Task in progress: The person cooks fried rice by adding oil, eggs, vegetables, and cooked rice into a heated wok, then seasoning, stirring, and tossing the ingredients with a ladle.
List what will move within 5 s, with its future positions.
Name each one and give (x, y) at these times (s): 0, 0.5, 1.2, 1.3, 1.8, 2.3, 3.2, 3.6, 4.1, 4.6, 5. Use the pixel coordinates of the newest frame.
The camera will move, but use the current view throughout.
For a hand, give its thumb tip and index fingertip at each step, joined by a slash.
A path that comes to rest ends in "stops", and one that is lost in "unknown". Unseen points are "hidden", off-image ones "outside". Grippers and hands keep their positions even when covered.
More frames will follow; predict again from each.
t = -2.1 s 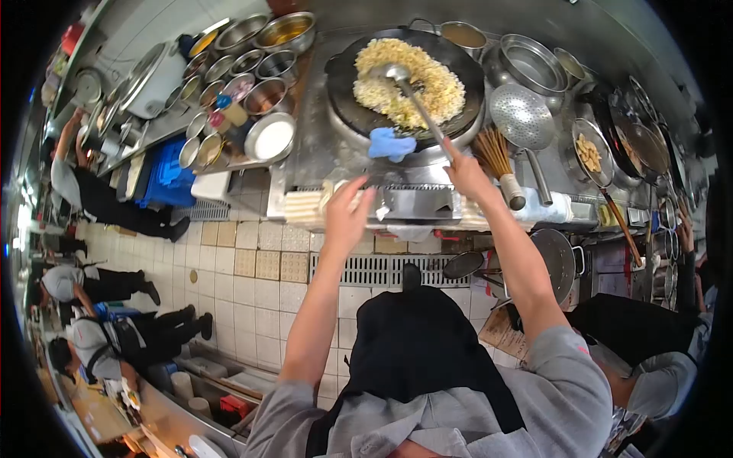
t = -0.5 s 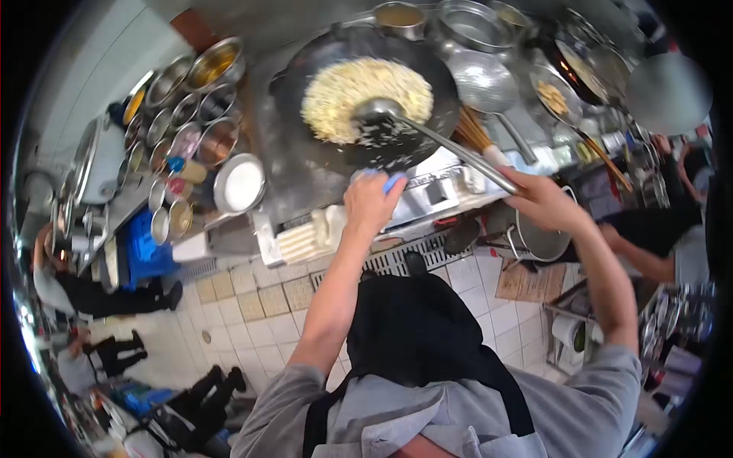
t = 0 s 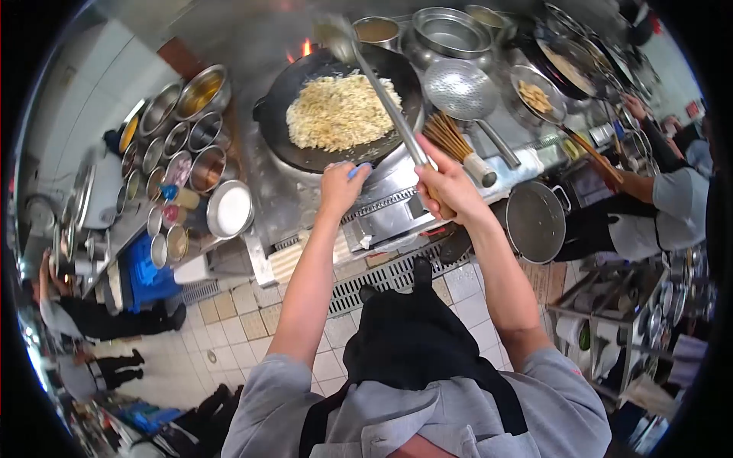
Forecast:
black wok with fried rice: (340, 109) (341, 121) (353, 149) (348, 127) (336, 109) stops
long steel ladle: (385, 103) (382, 98) (385, 56) (373, 70) (340, 52) (346, 62) (304, 68) (360, 67) (337, 89) (330, 61) (305, 70)
blue cloth: (356, 171) (380, 184) (397, 214) (383, 195) (354, 169) (350, 175) stops
left hand: (369, 169)/(355, 178) (389, 192)/(378, 202) (411, 210)/(391, 224) (398, 194)/(380, 207) (360, 172)/(344, 165) (349, 315)/(339, 308) (363, 360)/(361, 361) (356, 357)/(354, 357) (335, 339)/(334, 340) (353, 350)/(350, 349) (350, 353)/(347, 353)
right hand: (423, 173)/(423, 144) (422, 29)/(418, 38) outside outside outside outside/(392, 13) (262, 11)/(273, 22) outside (361, 23)/(375, 47) outside/(349, 14) (287, 6)/(298, 20)

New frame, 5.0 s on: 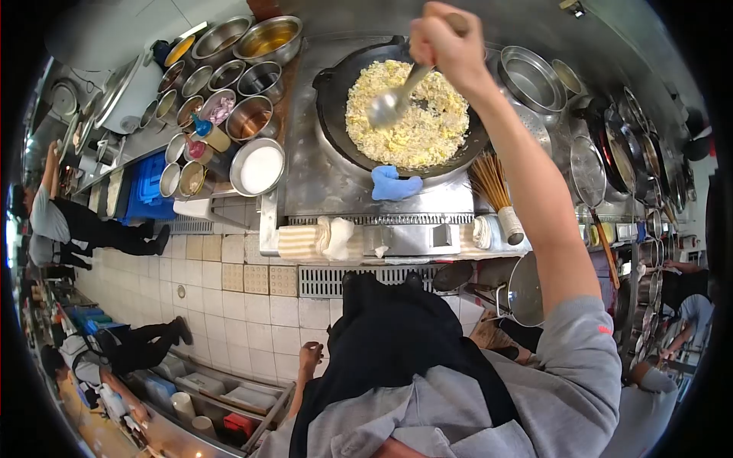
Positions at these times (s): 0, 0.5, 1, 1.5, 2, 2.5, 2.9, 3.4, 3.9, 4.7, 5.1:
long steel ladle: (412, 78) (394, 63) (436, 99) (400, 96) (433, 90) (429, 86) (517, 120) (537, 124) (445, 70) (414, 72) (441, 86)
red-capped squeeze bottle of dark sauce: (207, 157) (207, 157) (207, 157) (207, 157) (190, 170) (205, 161) (343, 122) (325, 128) (274, 170) (205, 157) (207, 157)
left hand: (322, 344)/(318, 343) (324, 347)/(321, 345) (264, 281)/(255, 273) (220, 154)/(202, 154) (201, 162)/(183, 165) (224, 157)/(187, 143) (330, 145)/(343, 104) (312, 140)/(323, 103) (286, 176)/(272, 140) (214, 158)/(196, 155) (404, 188)/(402, 177)
right hand: (423, 2)/(428, 23) outside outside/(493, 17) (478, 48)/(462, 73) (502, 26)/(500, 56) (450, 12)/(456, 35) (542, 69)/(545, 96) (556, 72)/(557, 98) outside/(467, 5) (482, 22)/(486, 49) (518, 34)/(519, 59)

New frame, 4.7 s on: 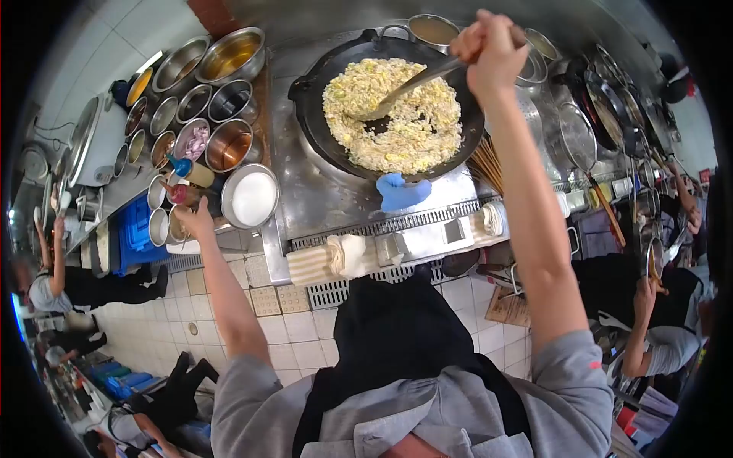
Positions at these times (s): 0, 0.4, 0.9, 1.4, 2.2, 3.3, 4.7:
black wok with fried rice: (389, 109) (391, 110) (398, 161) (398, 128) (400, 136) (390, 111) (394, 109)
long steel ladle: (421, 78) (453, 90) (497, 142) (481, 110) (492, 116) (475, 104) (442, 176)
blue cloth: (401, 192) (411, 187) (430, 258) (420, 216) (436, 223) (409, 187) (434, 242)
left hand: (201, 197)/(181, 198) (416, 197)/(411, 186) (452, 247)/(429, 257) (444, 229)/(423, 235) (452, 235)/(430, 242) (414, 191)/(407, 192) (364, 273)/(344, 251)
right hand: (493, 17)/(499, 46) (529, 27)/(532, 55) (584, 38)/(591, 58) (567, 3)/(567, 19) outside/(572, 14) (520, 45)/(517, 74) (457, 209)/(444, 204)

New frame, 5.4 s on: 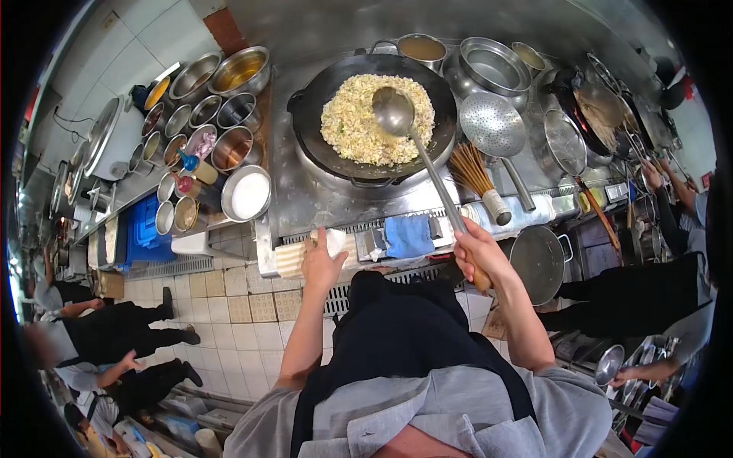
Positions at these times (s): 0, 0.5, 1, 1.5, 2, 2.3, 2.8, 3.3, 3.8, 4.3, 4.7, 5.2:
black wok with fried rice: (373, 118) (373, 118) (373, 118) (373, 118) (379, 117) (377, 156) (369, 153) (371, 148) (371, 117) (375, 116) (373, 154) (382, 152)
long steel ladle: (431, 169) (415, 161) (416, 145) (423, 137) (418, 139) (446, 199) (416, 168) (416, 155) (424, 153) (422, 143) (434, 198) (424, 172)
white cloth: (334, 243) (325, 263) (340, 257) (354, 193) (365, 184) (359, 237) (350, 242) (357, 241) (346, 182) (348, 183) (362, 229) (361, 248)
left hand: (343, 254)/(320, 226) (323, 259)/(324, 244) (330, 247)/(346, 242) (338, 181)/(362, 185) (359, 163)/(368, 170) (356, 209)/(363, 205) (356, 237)/(358, 230) (363, 227)/(367, 222) (352, 174)/(352, 174) (351, 167)/(352, 172) (362, 210)/(363, 206) (367, 244)/(370, 237)
right hand: (453, 231)/(447, 216) (439, 216)/(437, 201) (455, 203)/(449, 174) (461, 195)/(455, 165) (449, 201)/(446, 169) (502, 272)/(494, 232) (465, 251)/(465, 213) (462, 232)/(461, 196) (463, 220)/(454, 184) (453, 211)/(446, 174) (494, 286)/(487, 242) (470, 259)/(468, 217)

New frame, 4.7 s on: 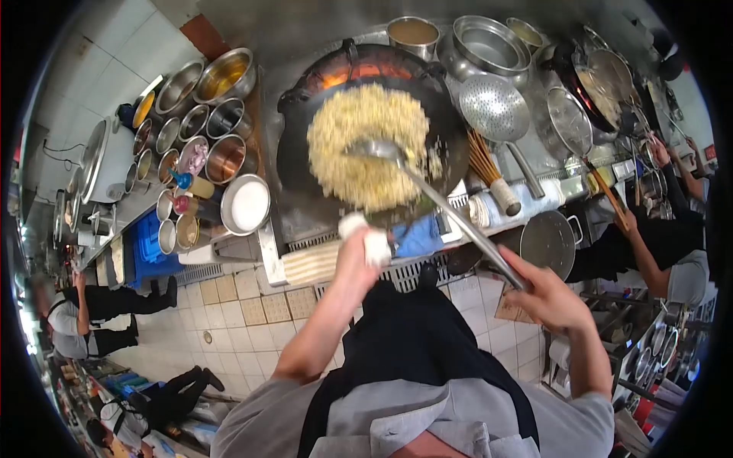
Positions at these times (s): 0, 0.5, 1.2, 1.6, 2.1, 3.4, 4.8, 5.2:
black wok with fried rice: (372, 156) (381, 152) (374, 133) (366, 114) (366, 114) (366, 114) (371, 146) (370, 145)
long steel ladle: (441, 204) (429, 174) (447, 144) (408, 143) (393, 144) (464, 177) (426, 163) (429, 224)
white cloth: (368, 238) (368, 255) (356, 207) (338, 223) (334, 299) (336, 291) (364, 251) (351, 220)
left hand: (366, 216)/(366, 212) (375, 249)/(377, 240) (361, 201)/(363, 200) (340, 212)/(345, 210) (338, 293)/(328, 287) (341, 278)/(331, 271) (368, 242)/(372, 232) (354, 209)/(356, 211)
right hand: (507, 294)/(499, 247) (482, 264)/(478, 220) (513, 267)/(510, 213) (433, 209)/(435, 181) (428, 207)/(427, 174) (510, 239)/(499, 200) (475, 246)/(470, 207) (493, 293)/(487, 250)

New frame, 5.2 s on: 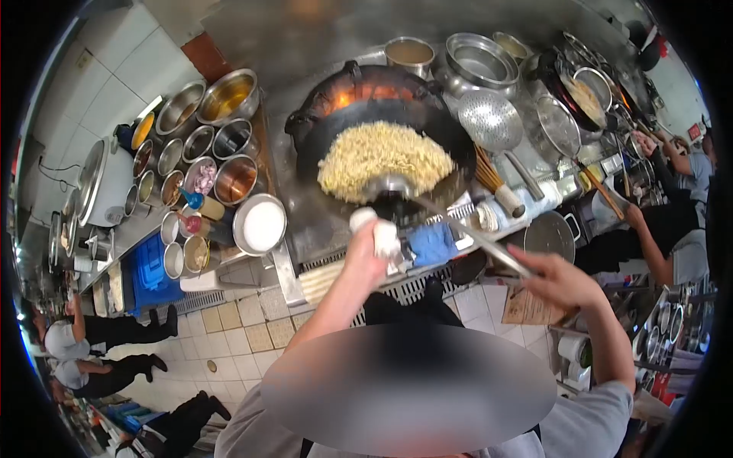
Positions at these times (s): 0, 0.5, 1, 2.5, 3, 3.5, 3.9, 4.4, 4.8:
black wok with fried rice: (386, 160) (376, 130) (378, 132) (378, 132) (378, 132) (378, 132) (378, 132) (377, 132) (384, 156)
long steel ladle: (458, 226) (478, 155) (473, 197) (503, 66) (527, 7) (520, 82) (459, 152) (416, 150) (458, 206)
white cloth: (377, 231) (360, 201) (340, 280) (389, 350) (407, 335) (392, 319) (392, 269) (363, 206) (388, 230)
metal swivel faucet: outside outside outside outside outside (527, 4) stops
left hand: (379, 221)/(381, 222) (359, 187)/(362, 191) (346, 269)/(335, 262) (399, 342)/(388, 342) (411, 330)/(409, 330) (394, 312)/(392, 306) (384, 260)/(394, 253) (347, 188)/(366, 193) (386, 214)/(388, 210)
right hand: (522, 279)/(510, 243) (547, 243)/(538, 198) (529, 264)/(518, 225) (500, 71)/(504, 74) (521, 28)/(521, 25) (524, 142)/(525, 119) (489, 202)/(482, 177) (457, 204)/(450, 175) (522, 271)/(511, 235)

